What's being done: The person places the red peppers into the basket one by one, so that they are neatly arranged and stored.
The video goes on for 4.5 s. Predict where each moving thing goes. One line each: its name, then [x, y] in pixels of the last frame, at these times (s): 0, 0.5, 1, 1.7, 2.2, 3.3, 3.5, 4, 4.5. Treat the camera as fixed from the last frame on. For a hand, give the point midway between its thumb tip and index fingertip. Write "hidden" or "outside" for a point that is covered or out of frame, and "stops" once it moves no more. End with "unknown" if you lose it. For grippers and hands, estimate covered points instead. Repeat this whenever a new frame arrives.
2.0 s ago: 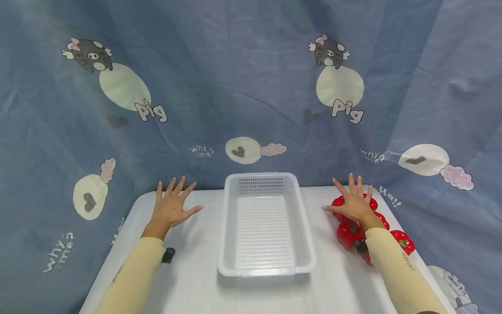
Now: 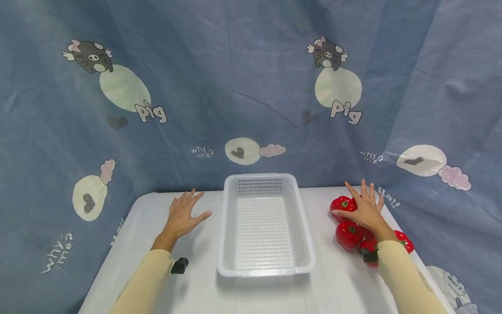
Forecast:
left hand: [200, 202] [204, 204] [209, 207] [213, 211] [214, 214] [216, 219] stops
right hand: [332, 197] [346, 201] [360, 205] [380, 215] [386, 223] [390, 233] [390, 234] [391, 236] [397, 233]

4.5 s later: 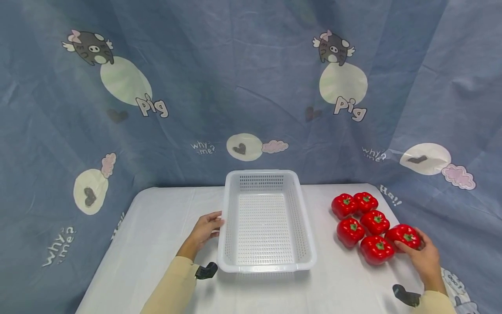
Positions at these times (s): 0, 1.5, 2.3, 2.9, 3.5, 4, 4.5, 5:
red bell pepper: [404, 238] [384, 207] [348, 192] [319, 186] [292, 184] [279, 188] [270, 189] [263, 189]
right hand: [398, 232] [379, 203] [343, 188] [314, 183] [287, 181] [274, 185] [264, 185] [257, 187]

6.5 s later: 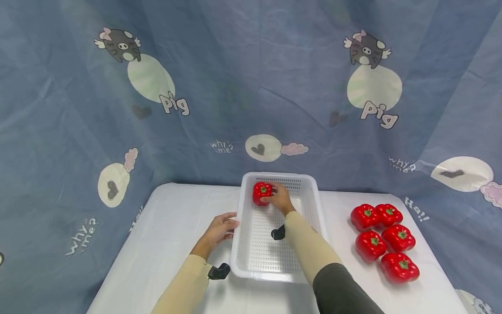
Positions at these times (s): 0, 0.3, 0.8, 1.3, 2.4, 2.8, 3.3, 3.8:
right hand: [258, 190] [256, 189] [259, 188] [267, 187] [294, 204] [300, 207] [301, 208] [318, 212]

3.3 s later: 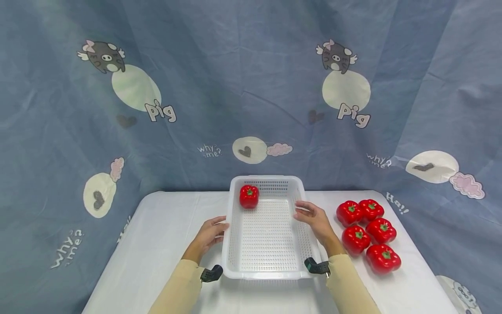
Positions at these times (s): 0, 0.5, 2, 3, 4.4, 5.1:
red bell pepper: [384, 259] [384, 259] [384, 259] [384, 258] [384, 241] [348, 222]
right hand: [288, 208] [305, 210] [384, 242] [376, 252] [377, 236] [342, 218]

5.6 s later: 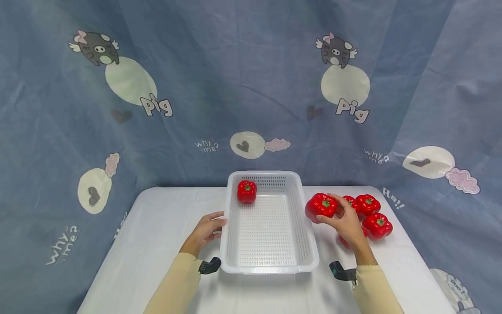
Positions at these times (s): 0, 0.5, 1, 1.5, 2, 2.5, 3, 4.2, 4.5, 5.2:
red bell pepper: [322, 208] [302, 203] [287, 202] [278, 202] [267, 200] [258, 203] [252, 206] [245, 210] stops
right hand: [316, 204] [297, 200] [283, 197] [272, 197] [263, 196] [254, 199] [246, 202] [239, 205] [240, 205] [254, 200]

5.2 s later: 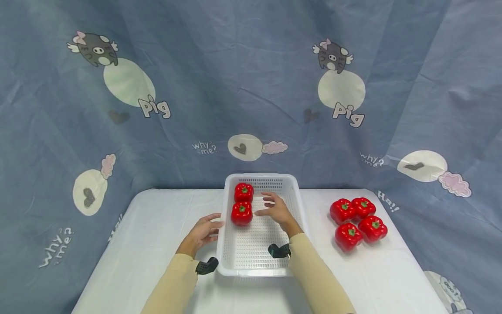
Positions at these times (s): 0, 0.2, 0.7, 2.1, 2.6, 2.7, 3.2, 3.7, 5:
right hand: [251, 202] [255, 201] [269, 202] [326, 212] [342, 221] [342, 223] [341, 229] [339, 231] [333, 223]

